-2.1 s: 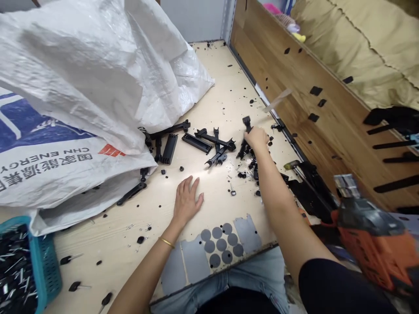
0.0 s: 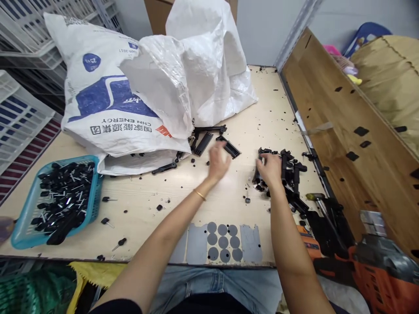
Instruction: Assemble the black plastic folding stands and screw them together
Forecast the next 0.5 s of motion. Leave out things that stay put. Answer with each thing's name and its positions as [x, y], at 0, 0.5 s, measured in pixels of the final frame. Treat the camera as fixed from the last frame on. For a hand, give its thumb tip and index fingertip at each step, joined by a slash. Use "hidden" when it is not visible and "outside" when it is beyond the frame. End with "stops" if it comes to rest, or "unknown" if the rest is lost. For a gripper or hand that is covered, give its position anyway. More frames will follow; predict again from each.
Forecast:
white woven sack with black lettering: [209, 61] [209, 43]
left hand: [228, 156]/[226, 143] [190, 66]/[194, 35]
right hand: [257, 160]/[260, 156] [211, 134]/[207, 127]

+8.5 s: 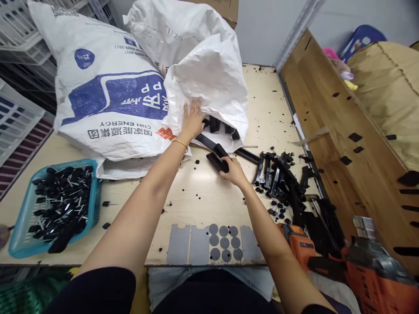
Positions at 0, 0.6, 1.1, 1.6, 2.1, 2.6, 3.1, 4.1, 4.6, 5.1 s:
white woven sack with black lettering: [203, 70] [204, 103] stops
white woven sack with blue print: [108, 94] [108, 94] [108, 94] [108, 94] [108, 94] [108, 94] [108, 94] [110, 94] [111, 107] [113, 125]
black plastic channel base: [218, 162] [215, 175] [230, 211] [236, 207] stops
black plastic channel base: hidden [227, 168] [228, 183] stops
flat black plastic bar: hidden [214, 144] [203, 194] [213, 211] [208, 213] [207, 216] [211, 215] stops
handful of black-knob screws: hidden hidden hidden hidden hidden [59, 206] [47, 211] [153, 208] stops
left hand: [205, 122]/[208, 111] [206, 148]/[214, 139] [204, 198]/[199, 192] [211, 220]/[210, 208] [77, 202]/[65, 197] [78, 200]/[68, 191] [68, 189]/[64, 186] [153, 104]/[151, 104] unknown
right hand: [220, 169]/[221, 156] [232, 172]/[233, 165] [233, 218]/[235, 208] [235, 215]/[238, 206] [211, 220]/[211, 208] [213, 222]/[211, 210] [258, 209]/[261, 201] [253, 205]/[256, 199] stops

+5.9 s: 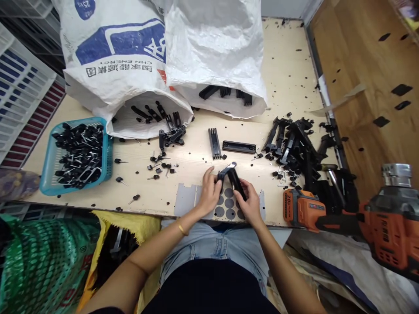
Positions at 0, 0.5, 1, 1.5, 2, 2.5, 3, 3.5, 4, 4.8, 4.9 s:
black plastic channel base: [236, 183] [218, 183] [237, 176] [239, 188] [242, 197] [232, 186] [232, 186] [230, 188] [229, 192] [219, 182] [220, 182]
flat black plastic bar: [225, 172] [262, 134] stops
short black plastic link arm: hidden [195, 154] [211, 174] [223, 190] [214, 186] [220, 184] [220, 181] [224, 182] [219, 180] [212, 199] [212, 200]
left hand: [220, 176]/[221, 173] [194, 149]/[200, 151] [216, 175]/[211, 172] [223, 194]/[223, 184] [217, 186]/[218, 180] [223, 183]/[224, 179] [226, 182]/[226, 178] [226, 178]/[227, 171] [221, 179]/[225, 174] [226, 185]/[220, 178] [227, 184]/[222, 176]
right hand: [235, 188]/[239, 178] [221, 187]/[222, 177] [238, 180]/[240, 172] [244, 190]/[241, 189] [246, 193]/[239, 188] [229, 190]/[228, 174] [229, 191]/[227, 175] [230, 193]/[228, 172] [235, 179]/[234, 168] unknown

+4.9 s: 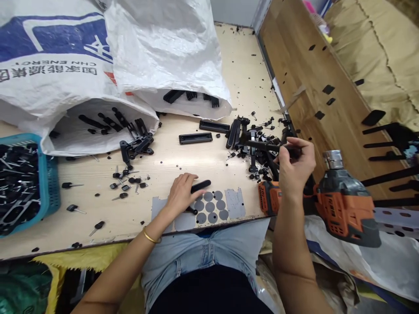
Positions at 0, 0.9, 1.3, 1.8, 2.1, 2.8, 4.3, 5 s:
black plastic channel base: [197, 187] [200, 186] [209, 196] [213, 207] [206, 197] [194, 184] stops
short black plastic link arm: [191, 208] [193, 211] [210, 232] [208, 244] [191, 224] [179, 197] [178, 195] [179, 192]
long black forked plastic arm: hidden [231, 172] [227, 170] [232, 180] [236, 183] [223, 186] [225, 189] [226, 189]
left hand: [203, 188]/[197, 180] [201, 190]/[202, 184] [209, 204]/[206, 200] [209, 215]/[206, 214] [203, 204]/[202, 199] [137, 180]/[142, 173] [175, 180]/[175, 177] [180, 179]/[176, 178]

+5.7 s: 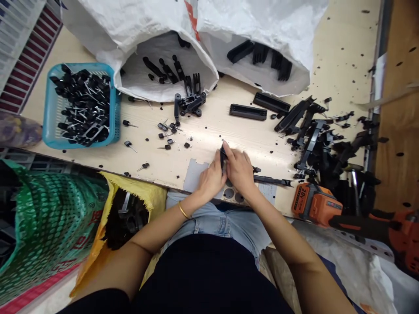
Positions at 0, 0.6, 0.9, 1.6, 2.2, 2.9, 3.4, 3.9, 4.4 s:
black plastic channel base: [234, 161] [235, 160] [246, 163] [249, 196] [249, 200] [233, 178] [231, 214] [248, 183] [274, 108]
black plastic channel base: [247, 112] [247, 112] [247, 112] [247, 112] [247, 112] [247, 112] [247, 112] [247, 112] [239, 133]
short black plastic link arm: [222, 160] [222, 165] [225, 169] [246, 221] [245, 225] hidden hidden hidden hidden
long black forked plastic arm: [270, 180] [270, 180] [270, 180] [291, 168] [305, 175] [264, 180] [247, 219] [267, 179] [282, 102]
left hand: [225, 172]/[219, 150] [221, 162]/[217, 153] [240, 163]/[241, 157] [263, 209]/[252, 204] [270, 185]/[258, 203] [234, 183]/[251, 160] [238, 229]/[238, 215] [269, 193]/[268, 164] [262, 146]/[263, 131]
right hand: [231, 162]/[227, 143] [234, 171]/[229, 155] [262, 192]/[257, 190] [274, 170]/[267, 184] [287, 175]/[272, 186] [265, 188]/[274, 177] [239, 228]/[243, 234] [259, 159]/[241, 155] [282, 123]/[282, 113]

